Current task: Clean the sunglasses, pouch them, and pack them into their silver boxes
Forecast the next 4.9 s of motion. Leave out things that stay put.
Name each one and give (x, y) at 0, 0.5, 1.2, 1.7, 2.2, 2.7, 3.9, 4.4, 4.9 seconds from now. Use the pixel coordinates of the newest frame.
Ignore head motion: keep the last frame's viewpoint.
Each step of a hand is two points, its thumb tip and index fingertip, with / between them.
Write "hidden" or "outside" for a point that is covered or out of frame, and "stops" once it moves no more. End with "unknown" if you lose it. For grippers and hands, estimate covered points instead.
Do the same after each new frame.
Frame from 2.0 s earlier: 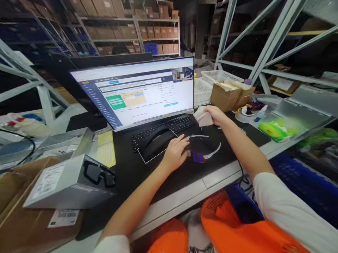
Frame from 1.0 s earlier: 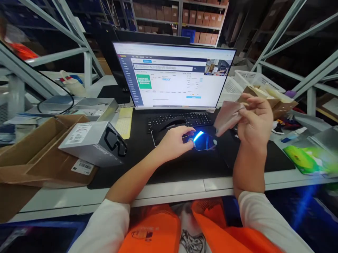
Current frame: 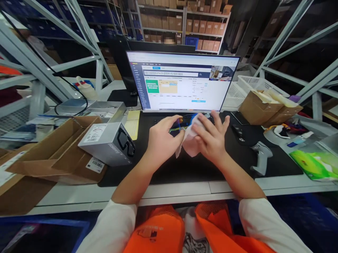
gray-framed mirrored sunglasses: (187, 122) (186, 123) (189, 123) (189, 122) (189, 122) (188, 123) (189, 118) (189, 120) (201, 127)
beige cleaning cloth: (190, 139) (199, 134) (196, 131) (202, 128) (196, 131) (196, 127) (205, 126) (202, 129) (211, 124)
left hand: (181, 129)/(183, 118) (181, 126)/(184, 116) (183, 127)/(186, 118) (180, 125)/(183, 115) (181, 126)/(184, 116) (181, 126)/(183, 116) (180, 122)/(179, 112) (184, 120)/(179, 115) (202, 130)/(203, 127)
right hand: (193, 137)/(188, 127) (194, 136)/(195, 116) (192, 135)/(195, 115) (201, 126)/(208, 108) (197, 131)/(193, 122) (199, 131)/(193, 122) (213, 120)/(207, 112) (201, 119)/(199, 116) (206, 116)/(197, 114)

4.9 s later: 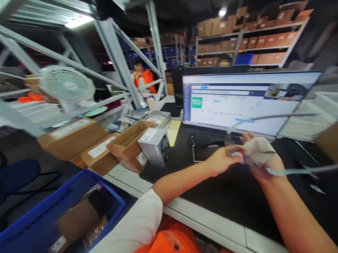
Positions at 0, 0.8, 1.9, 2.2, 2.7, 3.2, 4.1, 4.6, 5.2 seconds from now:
gray-framed mirrored sunglasses: (243, 151) (230, 144) (230, 148) (223, 146) (226, 143) (221, 146) (225, 142) (231, 148) (221, 144)
beige cleaning cloth: (258, 150) (249, 140) (246, 152) (240, 153) (241, 152) (228, 165) (243, 159) (253, 153) (235, 160)
left hand: (245, 156)/(246, 151) (231, 141)/(233, 136) (233, 145)/(236, 143) (226, 143)/(229, 134) (228, 146)/(224, 133) (227, 146)/(223, 135) (229, 146)/(225, 136) (232, 150)/(224, 136) (226, 146)/(224, 135)
right hand: (252, 139)/(240, 135) (263, 134)/(255, 137) (260, 140)/(257, 141) (250, 138)/(238, 144) (252, 142)/(236, 137) (243, 148)/(234, 143) (255, 143)/(244, 142) (264, 146)/(250, 142) (242, 149)/(233, 145)

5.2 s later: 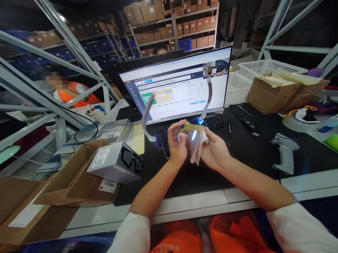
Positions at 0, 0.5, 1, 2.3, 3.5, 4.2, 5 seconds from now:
gray-framed mirrored sunglasses: (180, 134) (180, 134) (157, 126) (195, 135) (218, 156) (214, 148) (213, 146)
beige cleaning cloth: (196, 143) (192, 147) (218, 126) (220, 137) stops
small blue spray bottle: (329, 127) (329, 127) (329, 127) outside (314, 127) (336, 121) outside
left hand: (183, 135)/(180, 125) (183, 133)/(180, 123) (167, 124)/(154, 116) (198, 136)/(195, 126) (222, 153)/(219, 152) (216, 146)/(213, 141) (213, 147)/(210, 138)
right hand: (198, 131)/(190, 131) (203, 129)/(194, 130) (219, 116)/(218, 121) (328, 110)/outside (303, 123)/(320, 117) (336, 116)/outside (312, 115)/(311, 113)

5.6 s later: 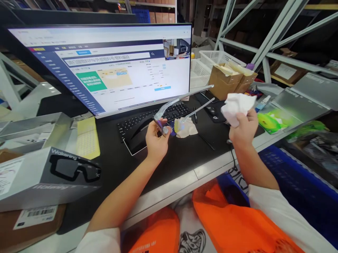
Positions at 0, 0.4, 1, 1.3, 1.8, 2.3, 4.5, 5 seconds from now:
gray-framed mirrored sunglasses: (166, 129) (169, 127) (167, 128) (161, 127) (139, 119) (178, 140) (166, 126) (169, 129)
white paper tissue: (237, 108) (174, 115) (173, 122) (173, 122) (183, 119) (183, 125) (204, 118) (176, 126)
left hand: (170, 126)/(163, 120) (174, 130)/(167, 124) (173, 130)/(167, 122) (165, 126)/(159, 119) (137, 119)/(130, 106) (177, 136)/(178, 128) (170, 128)/(161, 123) (176, 130)/(169, 125)
right hand: (239, 112)/(239, 112) (178, 132)/(173, 129) (172, 141)/(166, 126) (180, 139)/(168, 127) (187, 122)/(182, 119) (193, 134)/(180, 126) (192, 136)/(183, 125) (177, 142)/(170, 129)

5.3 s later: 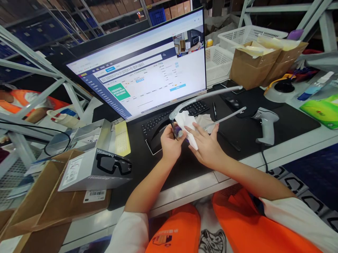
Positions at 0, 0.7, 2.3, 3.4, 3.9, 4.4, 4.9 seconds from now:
gray-framed mirrored sunglasses: (180, 131) (156, 129) (202, 142) (198, 132) (200, 127) (167, 124) (199, 148)
white paper tissue: (187, 126) (197, 125) hidden (196, 128) (206, 123) (248, 103) (201, 118)
left hand: (185, 130)/(179, 124) (155, 132)/(150, 115) (188, 135)/(186, 128) (187, 135)/(190, 125) (185, 130)/(185, 121) (164, 119)/(170, 115) (198, 142)/(210, 146)
right hand: (191, 145)/(183, 132) (200, 127)/(195, 126) unknown

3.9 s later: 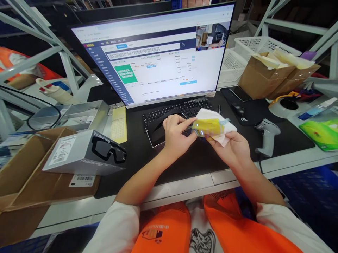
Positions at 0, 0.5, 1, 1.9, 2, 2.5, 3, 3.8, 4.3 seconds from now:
gray-framed mirrored sunglasses: (209, 127) (177, 118) (207, 149) (204, 144) (204, 144) (205, 148) (200, 143) (195, 145) (195, 134)
white paper tissue: (215, 124) (261, 113) (212, 119) (221, 122) (222, 121) (215, 123) (201, 123) (226, 121) (232, 125)
left hand: (193, 128)/(195, 118) (176, 112)/(181, 110) (209, 142)/(217, 149) (204, 142)/(214, 147) (204, 143)/(214, 148) (209, 144)/(215, 152) (203, 137)/(208, 140) (197, 142)/(208, 145) (198, 131)/(208, 137)
right hand: (224, 134)/(218, 119) (268, 122)/(266, 112) (216, 135)/(215, 124) (229, 120)/(232, 125) (228, 120)/(234, 125) (213, 140)/(204, 130) (210, 147)/(193, 136) (241, 113)/(235, 114) (239, 114)/(237, 114)

